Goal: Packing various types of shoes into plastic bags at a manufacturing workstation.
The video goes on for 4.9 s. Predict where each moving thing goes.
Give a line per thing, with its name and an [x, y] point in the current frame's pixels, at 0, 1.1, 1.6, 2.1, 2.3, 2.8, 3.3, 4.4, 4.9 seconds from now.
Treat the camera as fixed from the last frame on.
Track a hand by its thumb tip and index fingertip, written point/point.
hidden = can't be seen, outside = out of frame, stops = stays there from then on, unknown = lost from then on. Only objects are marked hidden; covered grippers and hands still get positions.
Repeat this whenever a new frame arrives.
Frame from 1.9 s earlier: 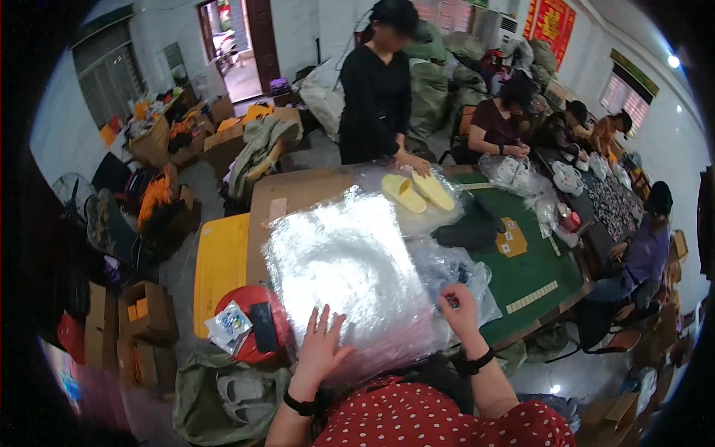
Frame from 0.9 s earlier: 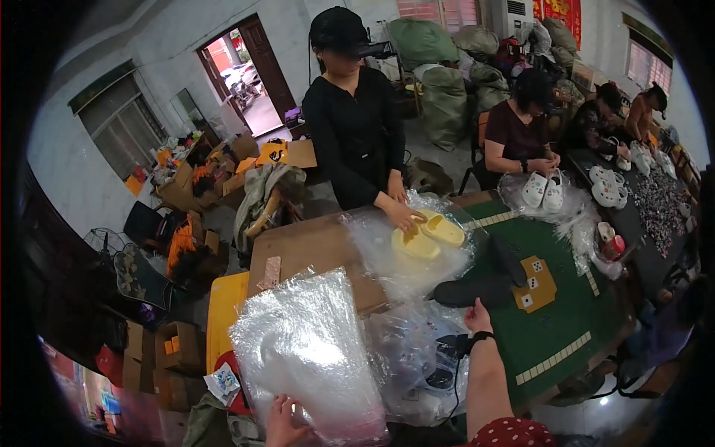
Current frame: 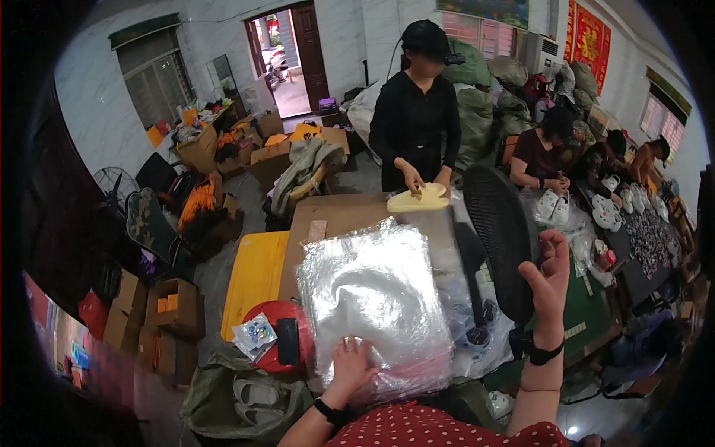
pair of black slide sandals: [495, 246] [372, 300] [380, 304] stops
right hand: [519, 262]/[541, 233] [358, 331]/[364, 308] [382, 306]/[387, 298] [396, 345]/[397, 326] [434, 414]/[429, 409] outside outside unknown

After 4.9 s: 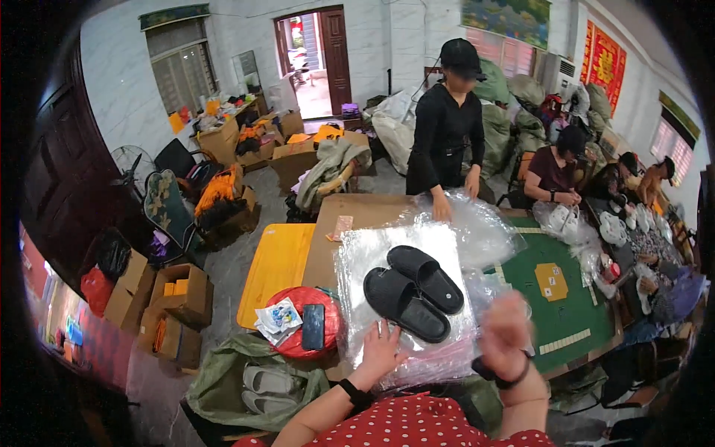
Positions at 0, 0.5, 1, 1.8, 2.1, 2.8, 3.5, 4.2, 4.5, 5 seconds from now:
pair of black slide sandals: [414, 292] [417, 291] [430, 301] [515, 326] [508, 336] [456, 364] [435, 311] [413, 297] stops
clear plastic bag: [404, 299] [404, 299] [404, 299] [404, 299] [410, 300] [412, 298] [421, 298] [408, 303] [409, 305] [411, 308]
left hand: [409, 353]/[401, 326] [409, 356]/[402, 328] [408, 358]/[400, 327] [412, 339]/[409, 316] [402, 335]/[402, 325] [413, 316]/[411, 313] [439, 355]/[437, 354] [373, 346]/[360, 331] [380, 346]/[361, 326] [351, 361]/[345, 339]
right hand: [475, 346]/[490, 332] [420, 294]/[428, 288] [428, 301]/[440, 301] [522, 331]/[524, 323] [511, 343]/[514, 335] [468, 371]/[475, 366] [436, 320]/[445, 319] [452, 362]/[450, 360] [472, 321]/[478, 310] [481, 338]/[481, 322]

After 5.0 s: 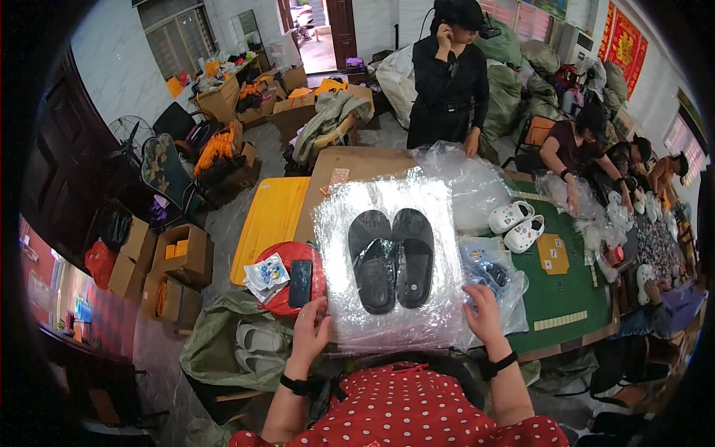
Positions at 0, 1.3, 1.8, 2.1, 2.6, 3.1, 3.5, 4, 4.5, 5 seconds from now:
pair of black slide sandals: [392, 259] [392, 259] [391, 257] [395, 256] [399, 250] [388, 252] [357, 265] [244, 350] [238, 351] [258, 343]
clear plastic bag: [391, 266] [393, 251] [389, 250] [391, 248] [393, 247] [389, 251] [364, 262] [249, 348] [244, 348] [260, 342]
left hand: [329, 320]/[323, 297] [352, 294]/[348, 302] [358, 293]/[342, 282] [384, 288]/[364, 285] [372, 288]/[375, 275] [368, 301]/[380, 292] [354, 317]/[355, 304] [251, 360]/[253, 361] [249, 351]/[255, 349] [263, 351]/[260, 365]
right hand: [467, 304]/[468, 287] [408, 305]/[406, 294] [416, 290]/[422, 279] [418, 290]/[426, 279] [431, 287]/[461, 263] [411, 294]/[417, 282] [387, 310]/[389, 294] [406, 289]/[410, 279] [410, 291]/[415, 282] [420, 291]/[424, 284]

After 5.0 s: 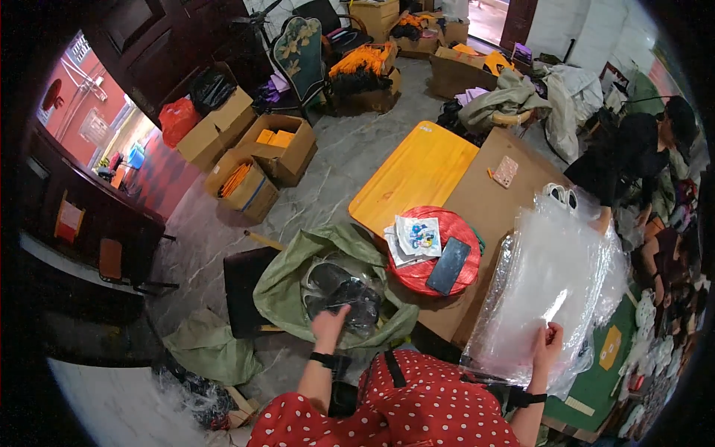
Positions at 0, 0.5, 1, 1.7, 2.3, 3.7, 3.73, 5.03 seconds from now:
pair of black slide sandals: [341, 295] [331, 312] stops
clear plastic bag: [341, 293] [332, 307] stops
left hand: [344, 307]/[328, 316] [275, 292]/[267, 292] [261, 286]/[239, 283] [501, 346]/[516, 323] [498, 344]/[507, 320] stops
right hand: [541, 328]/[547, 323] [540, 321]/[545, 318] [532, 323]/[539, 320] [508, 412]/[510, 403] [522, 421]/[520, 415] [602, 328]/[605, 327] [600, 326]/[602, 324] [558, 342]/[566, 342]

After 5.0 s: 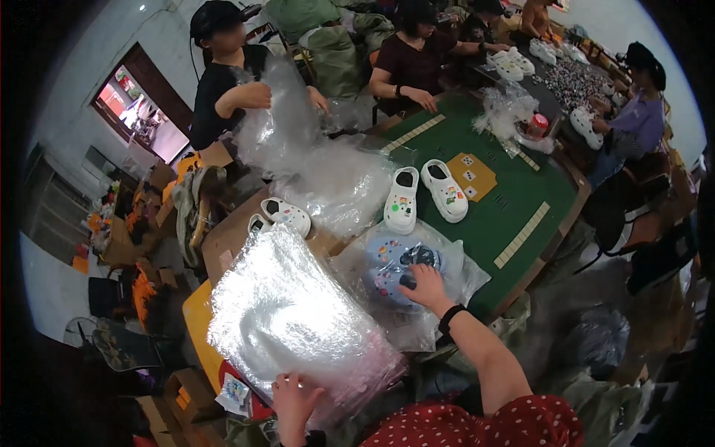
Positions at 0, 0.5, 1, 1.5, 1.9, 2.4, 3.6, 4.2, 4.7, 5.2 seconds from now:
pair of white clogs with charms: [423, 194] [419, 195] [422, 201] [447, 190] [309, 253] [268, 330] stops
bagged pair of blue clogs: [402, 266] [402, 266] [402, 266] [402, 266] [402, 266] [402, 266] [398, 271] [494, 325] [492, 370] [465, 355]
green woven sack: hidden hidden hidden hidden hidden hidden [456, 359] [450, 358] [483, 357] [472, 360]
left hand: [319, 392]/[299, 379] [320, 397]/[297, 381] [321, 396]/[300, 382] [325, 389]/[303, 378] [330, 382]/[310, 374] [335, 395]/[309, 376] [443, 386]/[442, 371] [458, 384]/[462, 381] [448, 419]/[448, 418] [444, 419]/[447, 417]
right hand: [404, 286]/[413, 272] [410, 203]/[414, 181] [419, 211]/[429, 202] [454, 181]/[458, 186] [356, 227]/[349, 244] [283, 325]/[284, 318] [412, 274]/[409, 266] [521, 328]/[524, 326] [511, 356]/[510, 356] [455, 367]/[454, 364]

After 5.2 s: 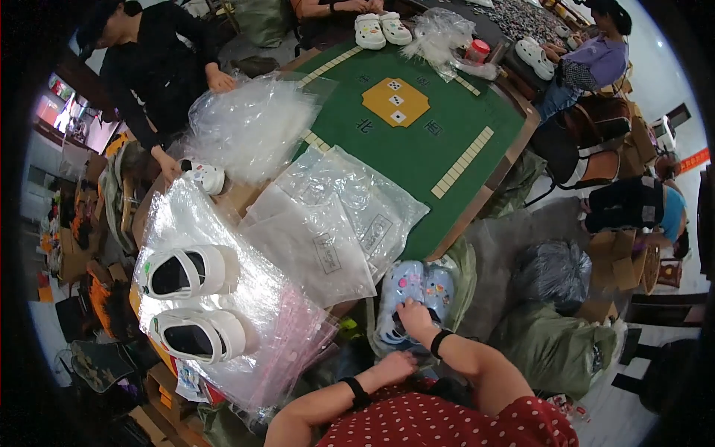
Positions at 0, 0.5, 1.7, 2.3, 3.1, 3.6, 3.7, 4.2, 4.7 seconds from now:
bagged pair of blue clogs: [416, 299] [423, 300] [476, 314] stops
green woven sack: [425, 304] [427, 300] [432, 310] [432, 313] [472, 315] [484, 309] [487, 304] [477, 267] [489, 272]
left hand: [406, 373]/[409, 370] [420, 363]/[427, 360] [371, 321]/[373, 316] [379, 336]/[373, 344] [408, 333]/[407, 332] [422, 329]/[419, 330] [422, 331]/[419, 331] [416, 311]/[406, 315] [445, 345]/[435, 347]
right hand: [408, 313]/[407, 310] [418, 337]/[416, 338] [472, 282]/[483, 274] [500, 307]/[501, 300] [533, 309]/[537, 309] [565, 274]/[561, 283] [567, 264]/[563, 272] [511, 213]/[512, 213] [479, 251]/[487, 248]

